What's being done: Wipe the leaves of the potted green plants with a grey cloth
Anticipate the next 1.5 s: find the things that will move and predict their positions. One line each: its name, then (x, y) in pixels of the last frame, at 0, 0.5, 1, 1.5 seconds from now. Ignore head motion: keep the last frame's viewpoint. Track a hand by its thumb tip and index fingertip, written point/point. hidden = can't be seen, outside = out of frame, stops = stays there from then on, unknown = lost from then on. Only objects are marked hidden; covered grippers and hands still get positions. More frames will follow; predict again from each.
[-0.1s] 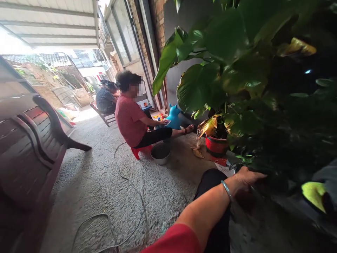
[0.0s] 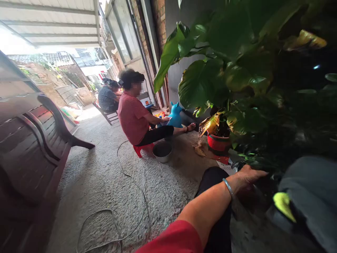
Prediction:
grey cleaning cloth: hidden hidden (261, 202) (254, 200)
left hand: (272, 175)/(271, 168) (238, 168)/(232, 162) (260, 213)/(260, 195) (258, 212)/(260, 199)

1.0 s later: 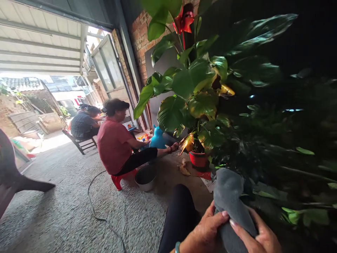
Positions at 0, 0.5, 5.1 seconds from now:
grey cleaning cloth: (232, 207) (227, 206) (249, 187)
left hand: (229, 216)/(231, 200) (228, 215)/(231, 205) (252, 191)/(245, 180)
right hand: (234, 217)/(235, 209) (231, 221)/(226, 209) unknown

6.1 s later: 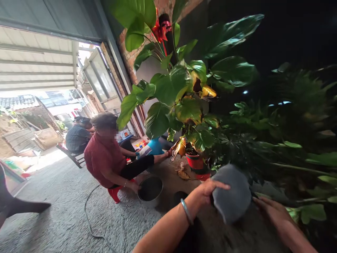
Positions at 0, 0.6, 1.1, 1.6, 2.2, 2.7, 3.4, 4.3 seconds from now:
grey cleaning cloth: (232, 193) (241, 202) (256, 189) (245, 185) (220, 164) (207, 152) (227, 191) hidden
left hand: (226, 185)/(230, 182) (235, 193)/(238, 187) (253, 187)/(251, 181) (226, 183)/(230, 178) unknown
right hand: (249, 196)/(258, 205) (256, 199)/(263, 205) (255, 206)/(258, 211) (251, 201)/(258, 205) (253, 194)/(257, 199) (254, 193)/(259, 198) (252, 197)/(260, 200) (258, 200)/(255, 200)

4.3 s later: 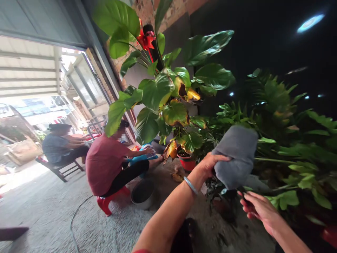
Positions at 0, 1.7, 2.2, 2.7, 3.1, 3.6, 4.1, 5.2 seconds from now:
grey cleaning cloth: hidden (232, 205) (227, 200) (226, 206) (209, 198) (211, 195) (207, 191) (214, 203)
right hand: (242, 194)/(241, 195) (248, 205)/(250, 201) unknown

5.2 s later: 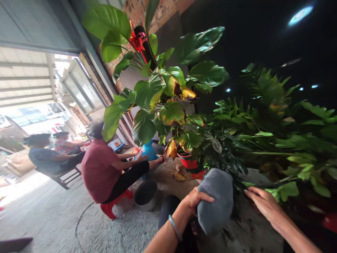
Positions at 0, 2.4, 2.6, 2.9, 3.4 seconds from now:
grey cleaning cloth: (215, 200) (231, 145) (239, 177) (213, 151) (202, 157)
left hand: (214, 200)/(216, 190) (221, 162)/(222, 150) (222, 184)/(227, 175) (204, 165)/(205, 152) (197, 168)/(196, 158)

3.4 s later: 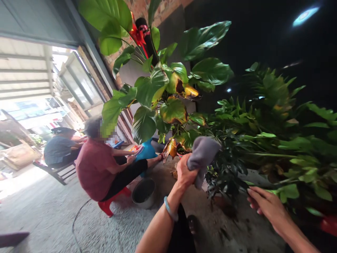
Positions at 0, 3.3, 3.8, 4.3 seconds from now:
grey cleaning cloth: (203, 157) hidden hidden (208, 149)

